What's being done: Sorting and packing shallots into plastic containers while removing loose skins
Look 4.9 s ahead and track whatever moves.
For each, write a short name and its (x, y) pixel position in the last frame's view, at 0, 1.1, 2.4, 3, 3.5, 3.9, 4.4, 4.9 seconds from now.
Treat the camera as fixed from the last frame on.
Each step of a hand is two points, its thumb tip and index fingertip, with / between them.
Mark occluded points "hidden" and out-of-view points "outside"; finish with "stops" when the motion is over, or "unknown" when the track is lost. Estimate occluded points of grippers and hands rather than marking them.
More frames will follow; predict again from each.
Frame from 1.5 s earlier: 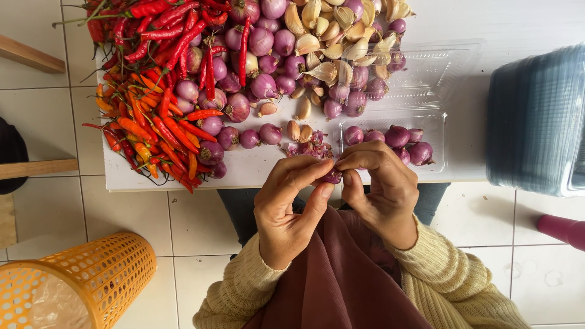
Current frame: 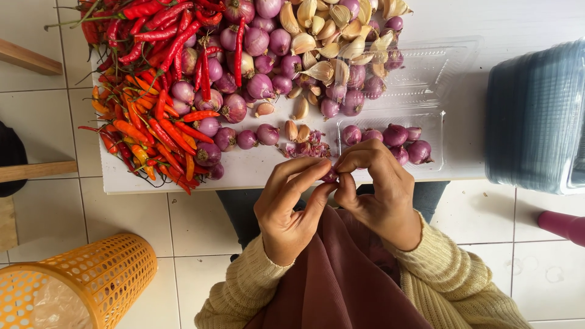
small purple shallot: (330, 175) (325, 174) (308, 163) (313, 164) (312, 170) (306, 167) (305, 170) (306, 164)
left hand: (331, 181)/(326, 161) (331, 180)/(328, 160) (305, 172)/(308, 147) (315, 174)/(313, 149) (314, 181)/(309, 160) (304, 175)/(300, 156) (305, 178)/(305, 157) (299, 172)/(299, 150)
right hand: (340, 166)/(340, 170) (335, 170)/(339, 175) (330, 168)/(330, 158) (319, 174)/(325, 173) (320, 178)/(325, 178) (314, 177)/(315, 166) (318, 177)/(321, 175) (307, 175)/(318, 161)

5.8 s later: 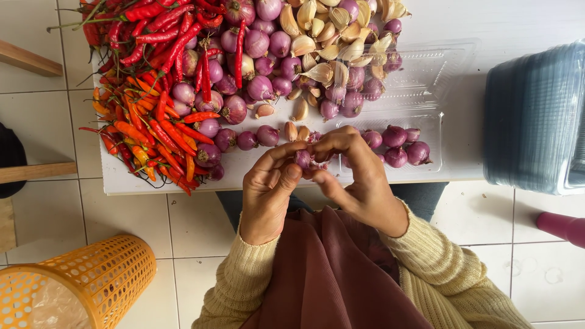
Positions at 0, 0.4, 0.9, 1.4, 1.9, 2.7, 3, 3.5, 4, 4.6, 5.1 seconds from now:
left hand: (299, 165)/(302, 143) (304, 165)/(302, 142) (294, 160)/(299, 139) (301, 164)/(299, 141) (310, 171)/(301, 150) (304, 162)/(308, 140) (298, 165)/(311, 147) (302, 165)/(305, 151) (295, 163)/(298, 146) (301, 167)/(297, 149) (310, 169)/(305, 149)
right hand: (314, 170)/(319, 150) (315, 161)/(314, 156) (309, 163)/(311, 158) (315, 160)/(313, 150) (320, 152)/(317, 156) (313, 154)/(315, 154) (327, 150)/(325, 153) (317, 156)/(320, 153) (310, 147)/(320, 144) (311, 158)/(307, 156) (310, 155)/(317, 160)

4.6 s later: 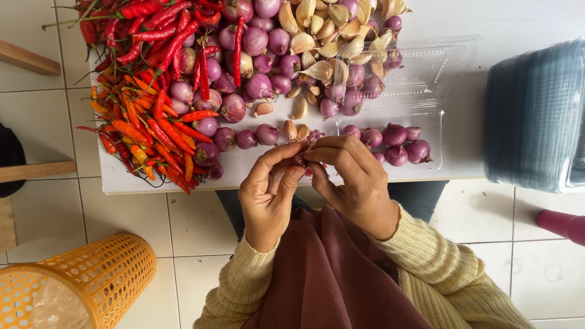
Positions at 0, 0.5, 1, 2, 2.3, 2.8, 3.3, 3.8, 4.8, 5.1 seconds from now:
right hand: (310, 158)/(307, 156) (310, 155)/(317, 160) (324, 158)/(313, 153) (334, 143)/(331, 143) (326, 151)/(322, 148) (343, 130)/(338, 130) (310, 151)/(308, 148) (313, 151)/(311, 153) (303, 166)/(300, 151) (310, 155)/(309, 155)

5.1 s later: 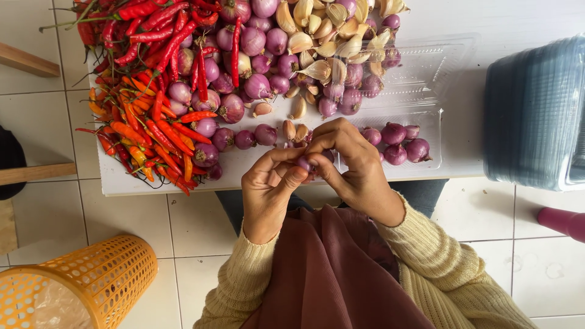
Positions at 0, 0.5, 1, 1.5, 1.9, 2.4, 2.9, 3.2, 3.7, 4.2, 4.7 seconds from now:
small purple shallot: (303, 164) (303, 158) (293, 159) (288, 156) (281, 152) (280, 150) (376, 162) hidden hidden hidden hidden
left hand: (305, 167)/(302, 152) (303, 165)/(299, 143) (284, 163)/(292, 146) (276, 157)/(285, 139) (279, 158)/(282, 140) (278, 160)/(273, 140) (370, 171)/(365, 156) (412, 151)/(419, 142) (406, 151)/(407, 123) (325, 154)/(326, 151) (246, 161)/(252, 154)
right hand: (310, 155)/(309, 155) (321, 146)/(304, 135) (307, 150)/(303, 145) (292, 157)/(292, 147) (299, 162)/(302, 159) (303, 159)/(315, 155) (378, 166)/(379, 149) (445, 144)/(445, 125) (430, 143)/(418, 131) (349, 151)/(347, 143) (269, 147)/(261, 122)

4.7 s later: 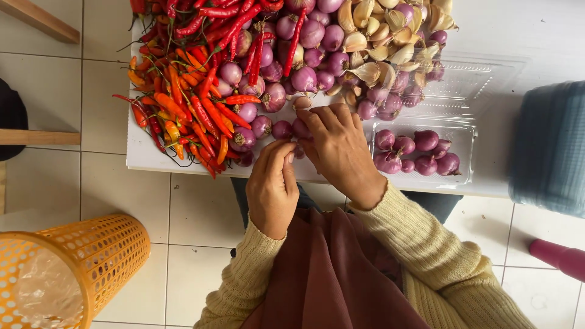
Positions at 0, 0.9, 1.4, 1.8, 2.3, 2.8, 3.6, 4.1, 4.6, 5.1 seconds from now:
large purple shallot: (303, 129) (385, 155) (422, 169) (491, 147) (476, 148) (468, 142) (455, 141) (455, 142) (451, 140) (451, 140)
left hand: (288, 150)/(294, 144) (390, 169)/(379, 149) (430, 181)/(424, 153) (458, 153)/(462, 144) (448, 141)/(445, 141) (449, 160)/(447, 154) (443, 172)/(460, 148) (424, 174)/(433, 156) (386, 172)/(388, 144) (378, 176)/(376, 160)
right hand: (305, 141)/(303, 115) (405, 170)/(398, 142) (422, 192)/(447, 144) (490, 161)/(519, 132) (477, 161)/(498, 134) (470, 155)/(493, 132) (465, 149)/(471, 136) (491, 159)/(474, 140) (454, 173)/(469, 147) (448, 163)/(455, 141)

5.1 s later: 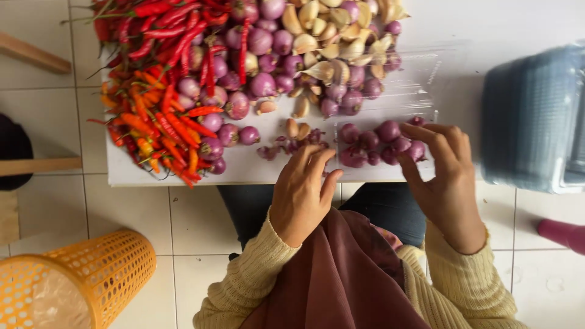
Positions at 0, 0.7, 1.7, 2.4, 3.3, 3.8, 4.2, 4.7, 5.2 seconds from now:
large purple shallot: (416, 125) (416, 125) (416, 125) (416, 125) (416, 125) (416, 125) (416, 125) (416, 125) (483, 120)
round purple shallot: (249, 135) (252, 135) (361, 168) (391, 144) (386, 148) (391, 146) (391, 146) (391, 146) (438, 143)
clear plastic clamshell container: (387, 140) (386, 137) (386, 137) (386, 137) (386, 137) (386, 137) (391, 137) (376, 142) (413, 131)
left hand: (339, 169)/(334, 154) (251, 175)/(250, 171) (348, 170)/(350, 164) (375, 154)/(372, 136) (378, 146)/(372, 146) (375, 161)/(381, 152) (323, 141)/(318, 111) (346, 157)/(327, 128) (375, 145)/(369, 113)
right hand: (404, 149)/(405, 127) (252, 148)/(245, 127) (361, 183)/(367, 151) (389, 155)/(402, 137) (389, 153)/(387, 141) (462, 116)/(478, 99) (510, 121)/(459, 106) (427, 157)/(448, 130) (500, 164)/(515, 135)

